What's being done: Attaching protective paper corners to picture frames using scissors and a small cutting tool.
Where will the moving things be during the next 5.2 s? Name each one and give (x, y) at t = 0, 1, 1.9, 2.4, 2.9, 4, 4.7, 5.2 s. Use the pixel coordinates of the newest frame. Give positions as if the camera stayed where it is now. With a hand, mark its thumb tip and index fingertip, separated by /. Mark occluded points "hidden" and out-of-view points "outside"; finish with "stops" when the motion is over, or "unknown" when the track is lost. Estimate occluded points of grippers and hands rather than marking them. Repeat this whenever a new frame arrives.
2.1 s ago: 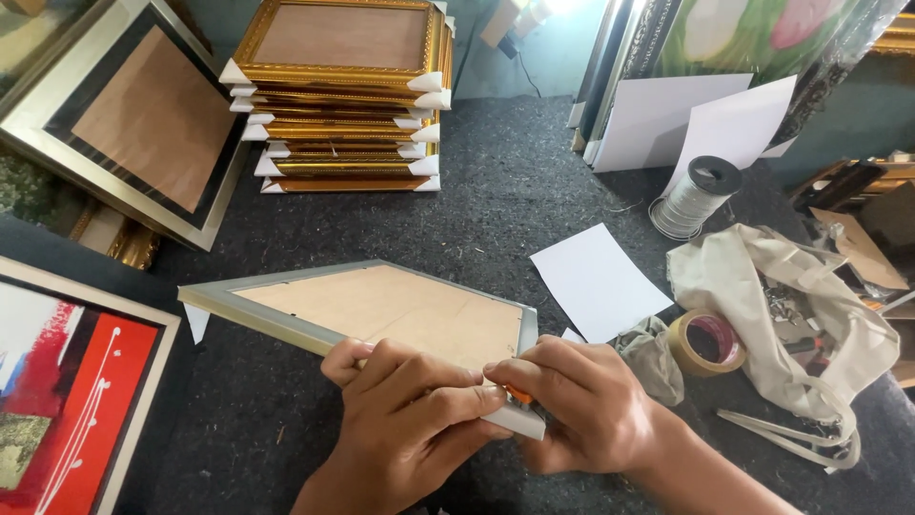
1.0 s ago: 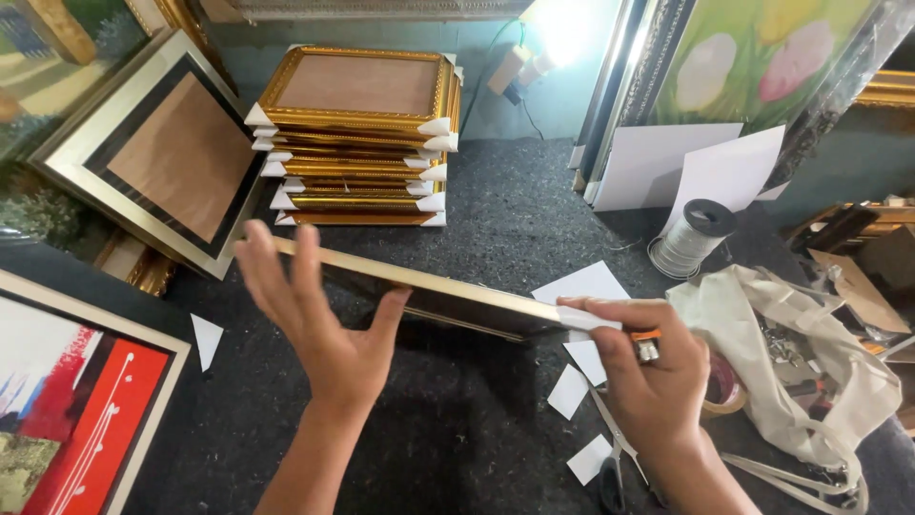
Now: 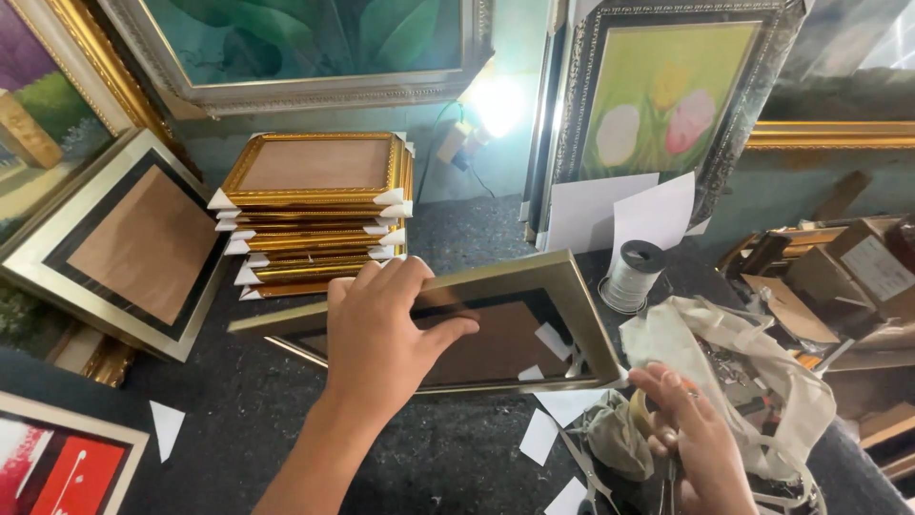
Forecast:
silver picture frame with black mat: (450, 336) (385, 379) (377, 394) (370, 401) (365, 401) (366, 398) (356, 402) (358, 411)
orange and metal stapler: (678, 429) (573, 407) (616, 422) (578, 418) (584, 388) (557, 436) (562, 410) (572, 449)
white folded paper corner: (620, 378) (506, 435) (507, 448) (509, 451) (507, 449) hidden hidden hidden
small white paper piece: hidden hidden (566, 416) (545, 356) (528, 362) (524, 353) (519, 353) (530, 377)
left hand: (481, 326)/(425, 303) (452, 355)/(427, 319) (462, 373)/(434, 327) (525, 400)/(502, 359) (524, 389)/(512, 354) (534, 363)/(500, 351) (533, 367)/(508, 347) (540, 389)/(531, 373)
right hand: (668, 372)/(645, 367) (552, 420)/(553, 403) (591, 419)/(586, 405) (562, 373)/(574, 377) (542, 374)/(549, 383) (529, 424)/(556, 366) (526, 388)/(536, 352) (530, 396)/(532, 401)

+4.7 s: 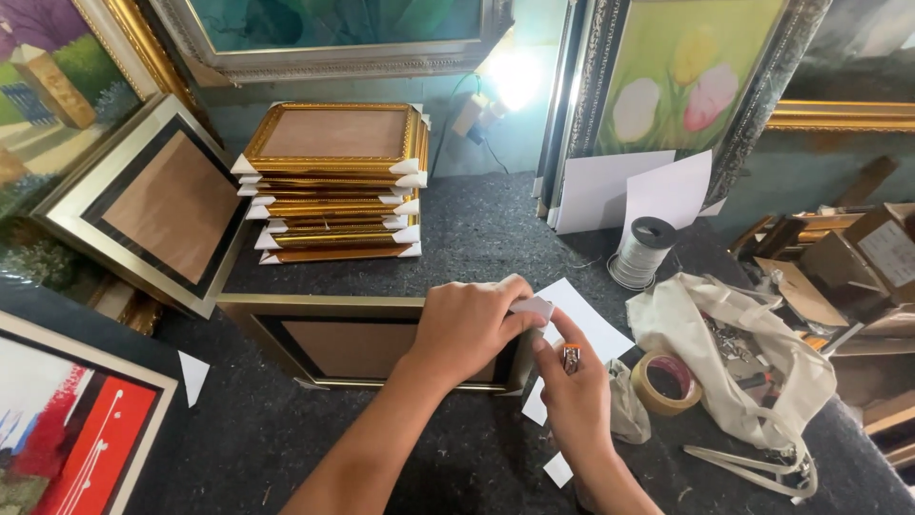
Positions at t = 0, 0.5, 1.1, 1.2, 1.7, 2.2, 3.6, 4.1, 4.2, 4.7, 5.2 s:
silver picture frame with black mat: (379, 345) (381, 351) (380, 394) (384, 403) (389, 432) (387, 439) (382, 437) (354, 385) (362, 359) (394, 313) (389, 300)
orange and metal stapler: (570, 360) (578, 397) (600, 461) (609, 465) (571, 442) (562, 456) (577, 475) (584, 432) (591, 459) (577, 454) (573, 323)
small white paper piece: (532, 308) (541, 329) (556, 403) (557, 419) (556, 484) (553, 493) (541, 512) (504, 420) (506, 384) (523, 305) (523, 292)
left hand: (545, 319)/(522, 302) (551, 338)/(543, 324) (561, 412)/(543, 395) (564, 426)/(545, 411) (554, 477)/(547, 458) (544, 481)/(544, 464) (551, 505)/(527, 488) (513, 432)/(499, 412) (516, 396)/(507, 372) (528, 298)/(517, 303) (524, 282)/(515, 281)
right hand: (538, 339)/(547, 309) (541, 348)/(542, 354) (582, 382)/(594, 411) (590, 390)/(598, 418) (569, 491)/(550, 424) (549, 481)/(543, 444) (539, 483)/(531, 464) (567, 404)/(556, 383) (579, 386)/(556, 381) (575, 391)/(576, 408) (545, 288)/(536, 284)

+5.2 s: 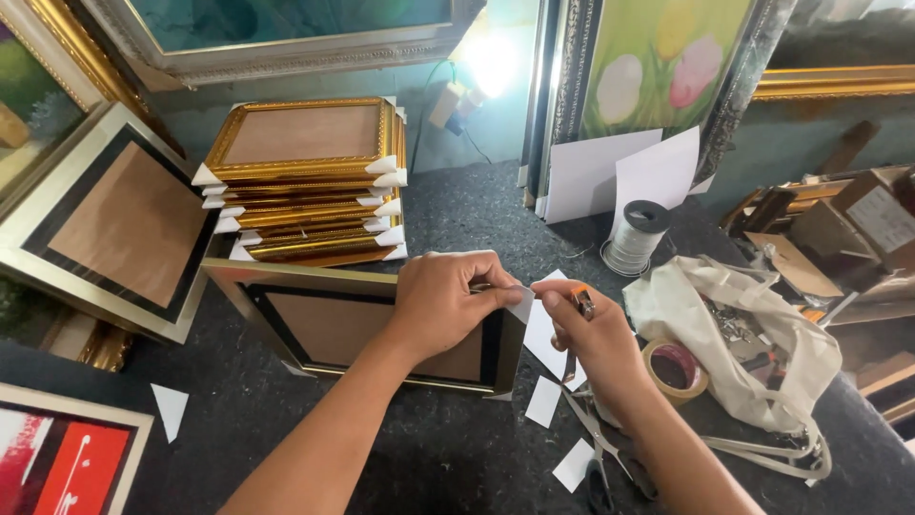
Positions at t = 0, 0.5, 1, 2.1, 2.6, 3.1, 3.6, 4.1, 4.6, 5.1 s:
silver picture frame with black mat: (372, 326) (373, 319) (379, 331) (377, 330) (372, 333) (347, 345) (333, 369) (334, 407) stops
orange and metal stapler: (576, 332) (572, 300) (569, 337) (552, 323) (540, 325) (546, 339) (555, 419) (559, 458) (502, 435) (501, 440)
small white paper piece: (520, 303) (515, 300) (517, 300) (512, 303) (512, 306) (515, 330) (500, 387) (498, 448) (502, 462) (498, 462)
left hand: (521, 295)/(510, 293) (512, 287)/(507, 294) (511, 289)/(510, 289) (511, 289)/(503, 280) (508, 299)/(478, 278) (497, 324)/(492, 331) (482, 389)/(483, 379) (477, 450)/(481, 440) (475, 461)/(481, 447) (474, 464)/(478, 449)
right hand: (543, 296)/(532, 292) (524, 291)/(529, 293) (539, 283)/(530, 296) (519, 306)/(523, 277) (509, 308)/(511, 291) (504, 336)/(508, 324) (546, 386)/(527, 347) (531, 391)/(537, 425) (494, 474)/(478, 411) (497, 464)/(482, 422)

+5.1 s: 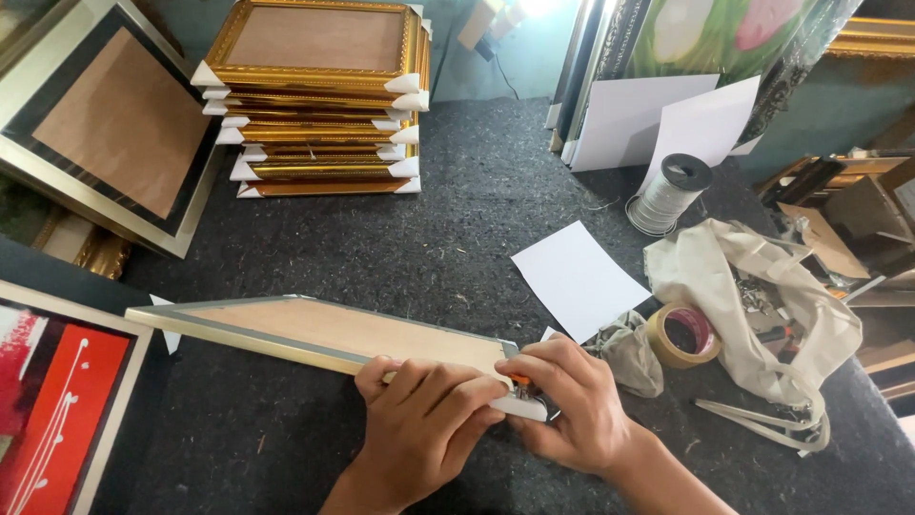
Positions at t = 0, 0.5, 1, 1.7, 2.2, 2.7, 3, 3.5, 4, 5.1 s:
silver picture frame with black mat: (350, 340) (353, 337) (350, 335) (342, 324) (378, 291) (446, 282) (499, 261) (530, 267) (425, 271) (369, 275)
orange and metal stapler: (523, 386) (522, 385) (522, 386) (569, 379) (592, 332) (684, 305) (683, 345) (747, 340) (624, 347) (618, 439)
small white paper piece: (520, 408) (520, 406) (519, 403) (519, 381) (550, 292) (644, 282) (691, 289) (280, 265) (145, 195) (155, 200)
left hand: (498, 408)/(499, 393) (497, 408)/(512, 359) (499, 404)/(515, 360) (499, 379)/(499, 370) (426, 286)/(400, 240) (347, 230)/(274, 153) (394, 227)/(343, 180) (477, 213)/(415, 195) (483, 206)/(414, 174) (548, 216)/(480, 202)
right hand: (517, 410)/(503, 365) (514, 414)/(507, 366) (519, 403)/(508, 368) (506, 388)/(526, 365) (567, 283)/(555, 291) (663, 270)/(643, 273) (718, 278)/(691, 279) (746, 305)/(714, 301) (669, 345)/(638, 329) (556, 434)/(571, 391)

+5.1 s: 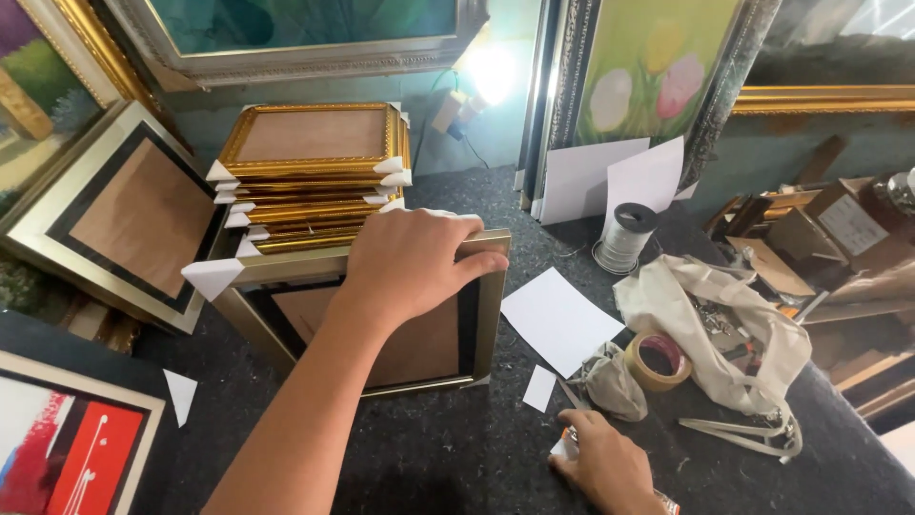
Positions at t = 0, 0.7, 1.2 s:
silver picture frame with black mat: (375, 322) (372, 294) (378, 279)
orange and metal stapler: (608, 461) (578, 393) (583, 282)
small white paper piece: (212, 276) (222, 247) (234, 233)
small white paper piece: (539, 388) (538, 370) (541, 253)
left hand: (510, 262)/(458, 257) (478, 196)/(485, 214) (462, 175)/(486, 218)
right hand: (551, 463)/(560, 422) (544, 381)/(544, 377) (569, 239)/(554, 244)

